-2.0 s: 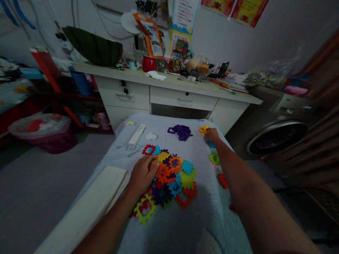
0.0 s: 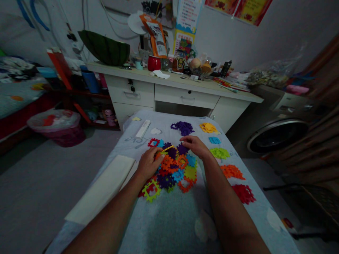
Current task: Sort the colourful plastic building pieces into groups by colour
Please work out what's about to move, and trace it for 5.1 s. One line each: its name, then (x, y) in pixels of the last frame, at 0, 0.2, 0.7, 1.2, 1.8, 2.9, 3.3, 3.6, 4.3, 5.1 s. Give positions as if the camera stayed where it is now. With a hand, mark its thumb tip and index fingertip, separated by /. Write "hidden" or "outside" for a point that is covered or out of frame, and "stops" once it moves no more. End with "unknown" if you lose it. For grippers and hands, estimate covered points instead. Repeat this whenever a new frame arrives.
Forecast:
purple plastic piece: (182, 149) (184, 146) (185, 138) (183, 130) hidden hidden hidden hidden hidden hidden
purple plastic piece: (172, 152) (172, 152) (172, 152) (172, 152) (172, 152) (186, 144) (186, 146) (188, 140) (190, 132) hidden
right hand: (182, 144)/(180, 142) (187, 141)/(186, 140) (190, 136)/(191, 136) (184, 129)/(185, 128) (178, 149)/(177, 149) (189, 147)/(188, 144) (189, 152)/(187, 145) (189, 145)/(191, 141) (191, 133)/(192, 133) (172, 145)/(170, 143)

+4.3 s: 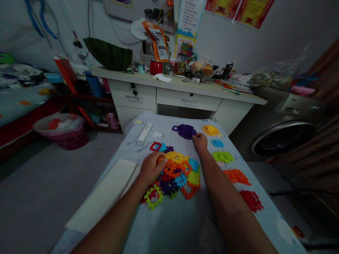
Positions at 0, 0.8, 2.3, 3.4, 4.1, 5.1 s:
purple plastic piece: (169, 150) (169, 150) (188, 144) (189, 134) hidden hidden
light blue plastic piece: (163, 147) (163, 147) (163, 147) (163, 147) (172, 141) (181, 145)
right hand: (194, 136)/(195, 136) (174, 148)/(172, 147) (190, 149)/(188, 143) (192, 136)/(190, 131) (174, 147)/(171, 142) (182, 150)/(182, 144)

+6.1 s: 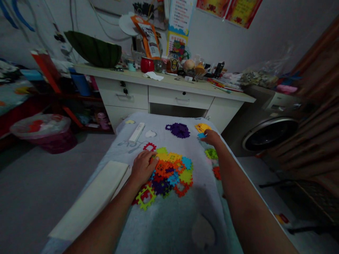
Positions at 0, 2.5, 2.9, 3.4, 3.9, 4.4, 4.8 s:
orange plastic frame piece: hidden hidden hidden (185, 167) (189, 167) (191, 169) (204, 164)
left hand: (157, 158)/(158, 156) (162, 163)/(160, 156) (162, 163)/(161, 156) (160, 162)/(160, 157) stops

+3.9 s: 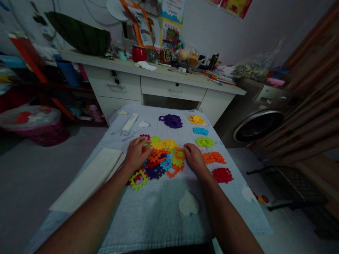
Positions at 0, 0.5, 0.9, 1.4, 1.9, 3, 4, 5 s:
orange plastic frame piece: (180, 153) (182, 155) (193, 150) (217, 155) hidden hidden hidden hidden
lime green plastic piece: (177, 160) (177, 160) (177, 160) (177, 160) (177, 160) (181, 154) (197, 142) hidden
right hand: (185, 149)/(183, 146) (181, 159)/(182, 149) (192, 155)/(193, 146) (217, 160)/(215, 153) (196, 156)/(194, 149) (185, 152)/(181, 156) (198, 147)/(197, 140) (183, 154)/(182, 151)

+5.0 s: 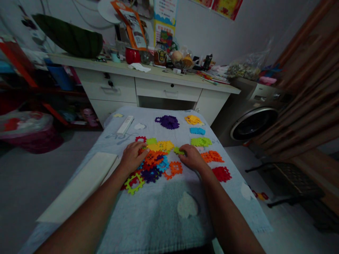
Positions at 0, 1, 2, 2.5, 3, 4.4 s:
lime green plastic piece: (179, 151) (190, 145) hidden hidden hidden hidden
orange plastic piece: (176, 168) (176, 168) (176, 168) (180, 158) (206, 153) hidden
right hand: (180, 155)/(179, 152) (189, 149)/(189, 142) (179, 173)/(176, 161) (182, 159)/(181, 161) (207, 150)/(207, 148) (169, 182)/(168, 169)

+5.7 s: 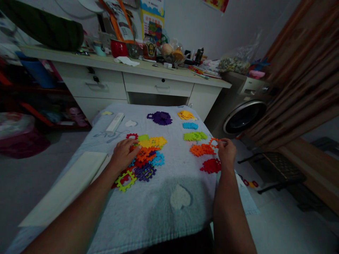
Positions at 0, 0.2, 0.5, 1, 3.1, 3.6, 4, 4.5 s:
lime green frame piece: (126, 181) (126, 181) (126, 181) (126, 181) (126, 181) (126, 181) (124, 177) (140, 166)
left hand: (140, 147)/(139, 144) (140, 147)/(139, 144) (140, 147)/(139, 144) (140, 146)/(139, 144) (139, 146)/(137, 143) (134, 140)/(139, 141) (122, 135)/(133, 138) (130, 139)/(136, 140)
right hand: (219, 142)/(220, 140) (219, 144)/(219, 143) (217, 147)/(216, 146) (174, 153)/(174, 150) unknown

